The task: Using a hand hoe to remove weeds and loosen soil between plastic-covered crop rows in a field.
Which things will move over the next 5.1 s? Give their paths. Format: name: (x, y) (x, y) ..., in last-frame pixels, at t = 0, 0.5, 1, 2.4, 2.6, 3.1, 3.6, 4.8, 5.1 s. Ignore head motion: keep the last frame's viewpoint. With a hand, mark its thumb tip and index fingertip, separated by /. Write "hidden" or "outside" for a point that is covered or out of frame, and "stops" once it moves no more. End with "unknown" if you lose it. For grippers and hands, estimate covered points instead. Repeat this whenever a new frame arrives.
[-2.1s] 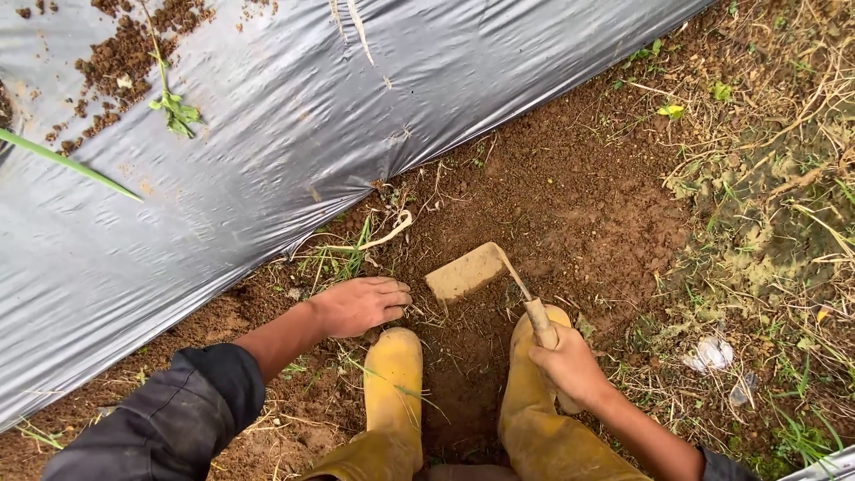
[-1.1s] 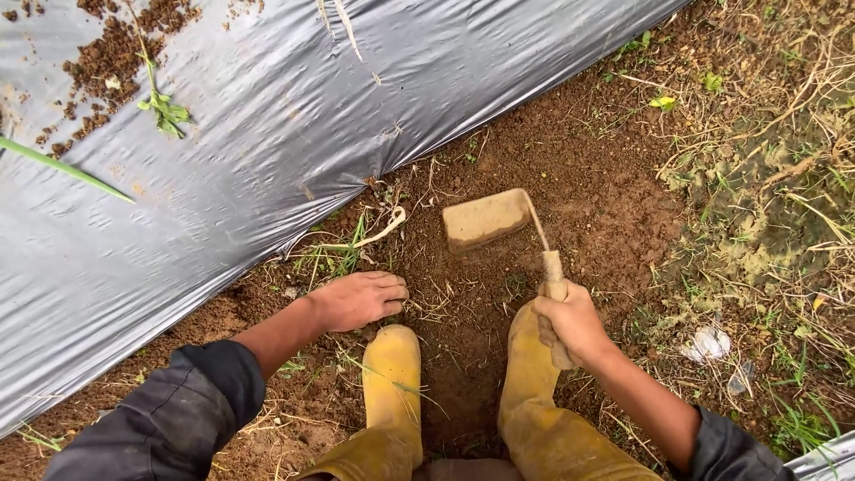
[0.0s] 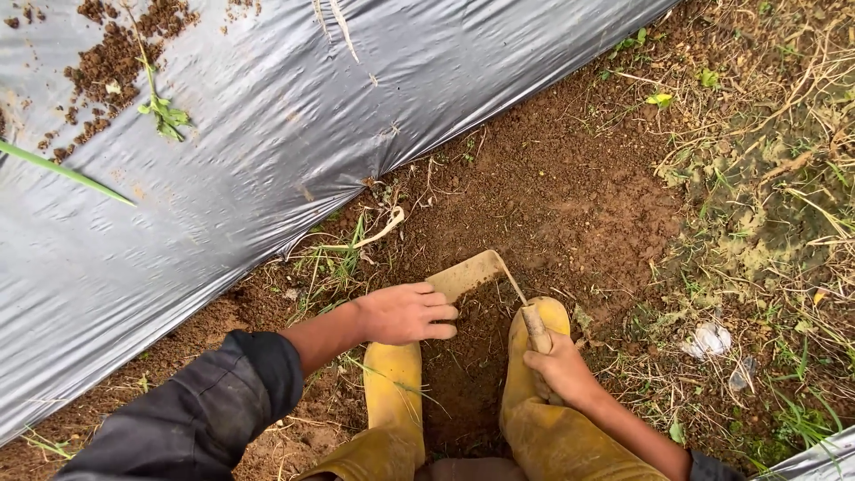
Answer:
hand hoe with wooden handle: (517, 290) (570, 228) (560, 251) (525, 256) (551, 226) (516, 234) (520, 243) (463, 160) (452, 188)
pale curved dry stalk: (387, 228) (387, 228) (387, 228) (387, 228) (387, 228) (387, 228) (387, 228) (371, 209) (385, 227)
left hand: (421, 324)/(452, 333) (425, 330)/(454, 323) (410, 328)/(417, 322) (391, 328)/(397, 319) (386, 329)/(390, 323) (379, 329)/(385, 321) (369, 332)/(374, 323) (372, 267)/(382, 249) (373, 277)/(384, 265)
right hand: (525, 358)/(527, 356) (550, 298)/(552, 294) (559, 325)/(562, 319) (528, 326)/(530, 326) (519, 295)/(526, 290) (499, 306)/(506, 302) (521, 317)/(523, 314) (499, 230)/(514, 233) (490, 228)/(502, 228)

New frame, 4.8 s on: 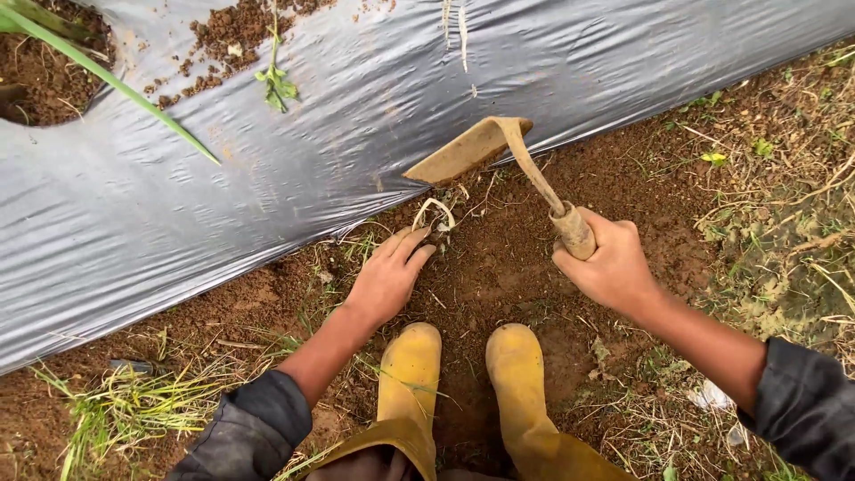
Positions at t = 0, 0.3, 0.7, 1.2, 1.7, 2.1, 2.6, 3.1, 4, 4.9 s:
hand hoe with wooden handle: (537, 180) (512, 204) (491, 215) (499, 218) (505, 220) (524, 214) (502, 236) (464, 238) (404, 257) (446, 239)
pale curved dry stalk: (434, 210) (443, 229) (449, 234) (454, 245) (459, 250) (459, 257) (439, 279) (427, 285) stops
small tuft of green grassy weeds: (362, 246) (362, 246) (362, 246) (362, 246) (362, 246) (362, 246) (362, 246) (362, 246) (362, 246) (402, 268)
left hand: (419, 264)/(433, 249) (417, 274)/(430, 264) (420, 279)/(432, 266) (425, 286)/(434, 274) (429, 292)/(438, 276) (425, 298)/(438, 280) (404, 313)/(416, 302) (401, 322)/(403, 315) stops
right hand: (558, 253)/(573, 259) (542, 249)/(555, 251) (521, 262)/(531, 266) (529, 277)/(536, 272) (527, 260)/(545, 266) (555, 268)/(566, 269) (542, 291)/(546, 279) (505, 282)/(512, 271) (451, 288)/(456, 289) (488, 297)/(496, 278)

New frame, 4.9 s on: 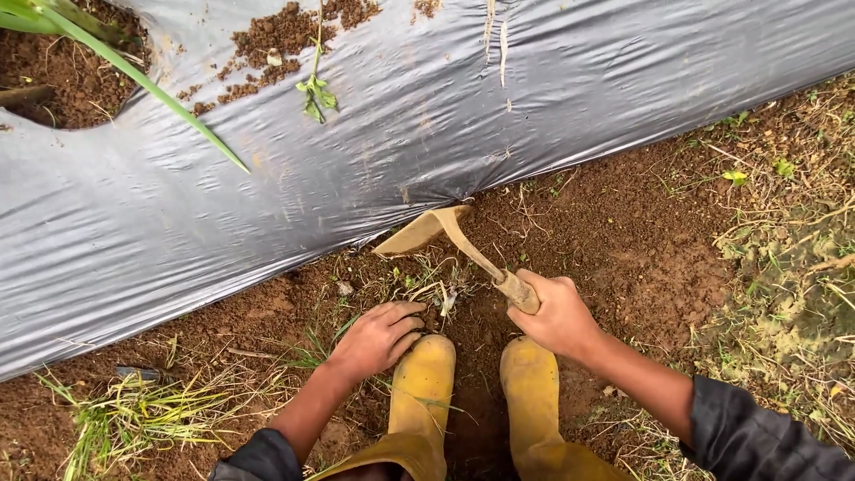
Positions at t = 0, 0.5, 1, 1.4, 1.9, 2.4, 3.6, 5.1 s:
hand hoe with wooden handle: (469, 250) (496, 256) (486, 247) (543, 232) (508, 237) (459, 249) (467, 251) (557, 273)
pale curved dry stalk: (445, 294) (445, 294) (445, 294) (463, 292) (431, 328) (378, 370) (384, 356) (384, 356)
small tuft of green grassy weeds: (421, 278) (418, 285) (423, 280) (430, 297) (440, 318) (373, 360) (347, 380) (347, 380)
left hand: (419, 336)/(422, 330) (418, 337)/(422, 329) (425, 333)/(427, 326) (461, 300)/(478, 273) (423, 336)/(433, 314) (373, 375)/(377, 362) (425, 344)/(425, 329) (417, 318)/(441, 321)
right hand: (511, 311)/(518, 292) (541, 317)/(540, 301) (524, 315)/(519, 307) (548, 294)/(563, 309) (523, 291)/(543, 304) (502, 292)/(515, 292) (508, 314)/(511, 289) (556, 341)/(563, 343)

